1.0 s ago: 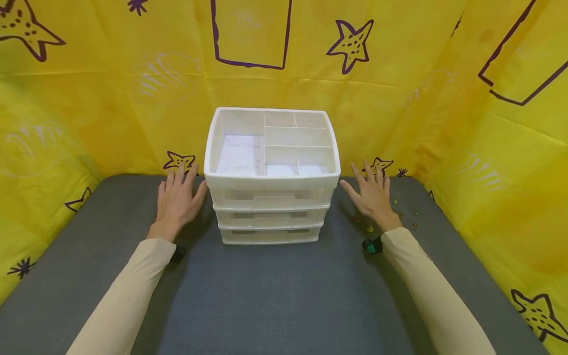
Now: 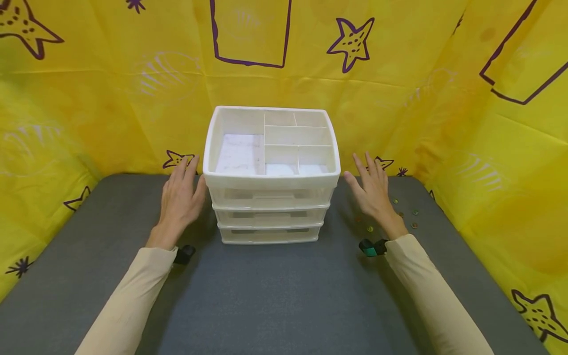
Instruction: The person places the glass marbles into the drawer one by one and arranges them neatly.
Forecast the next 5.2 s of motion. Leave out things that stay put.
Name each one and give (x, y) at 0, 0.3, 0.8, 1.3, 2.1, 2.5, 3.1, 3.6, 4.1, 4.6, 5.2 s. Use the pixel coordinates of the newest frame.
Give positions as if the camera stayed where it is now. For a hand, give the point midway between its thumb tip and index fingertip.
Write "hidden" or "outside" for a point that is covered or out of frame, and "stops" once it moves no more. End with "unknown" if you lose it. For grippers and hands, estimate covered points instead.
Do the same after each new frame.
left hand: (195, 164) (192, 157) (192, 153) (189, 152) (192, 155) (197, 155) (209, 151) stops

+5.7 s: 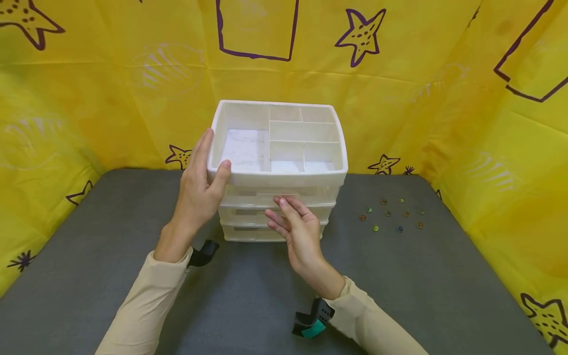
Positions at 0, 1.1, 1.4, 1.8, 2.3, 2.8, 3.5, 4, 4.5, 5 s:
clear plastic drawer: (277, 195) (278, 202) (278, 206) (278, 214) (278, 218) (279, 221) (279, 225) stops
right hand: (277, 200) (277, 213) (277, 219) (279, 234) (280, 244) (281, 251) (282, 261) (282, 268) (277, 283) (286, 284)

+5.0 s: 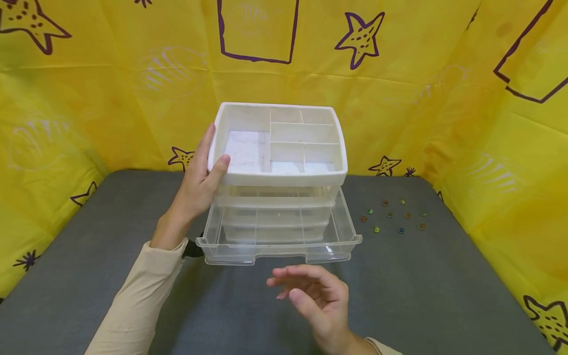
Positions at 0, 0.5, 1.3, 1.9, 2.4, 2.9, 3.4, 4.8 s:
right hand: (285, 282) (321, 257) (374, 221) (376, 200) (361, 197) (360, 207) (365, 218) (370, 233)

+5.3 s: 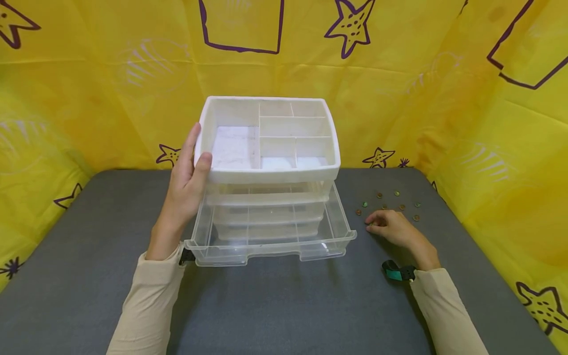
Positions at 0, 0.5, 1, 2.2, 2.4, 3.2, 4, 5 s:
yellow-green glass marble: (371, 223) (368, 219) (362, 214) (355, 196) (352, 194) (315, 198) (284, 216) (280, 229)
right hand: (366, 228) (362, 224) (357, 215) (351, 202) (349, 199) (317, 204) (286, 223) (281, 235)

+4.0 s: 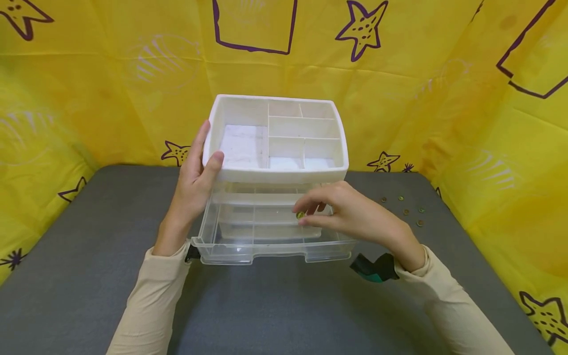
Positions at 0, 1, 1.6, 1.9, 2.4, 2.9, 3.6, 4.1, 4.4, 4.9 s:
yellow-green glass marble: (300, 215) (294, 228) (295, 229) (292, 228) (292, 229) (267, 243) stops
right hand: (294, 224) (288, 235) (289, 235) (288, 235) (288, 236) (287, 234) (287, 226) (312, 201) (326, 198) (342, 199)

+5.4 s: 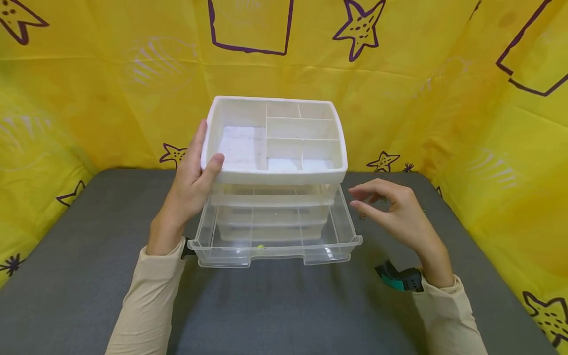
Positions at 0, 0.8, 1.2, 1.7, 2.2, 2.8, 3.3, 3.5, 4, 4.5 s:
right hand: (350, 203) (354, 204) (356, 207) (357, 212) (359, 218) (358, 221) (359, 221) (358, 220) (359, 215) (358, 207)

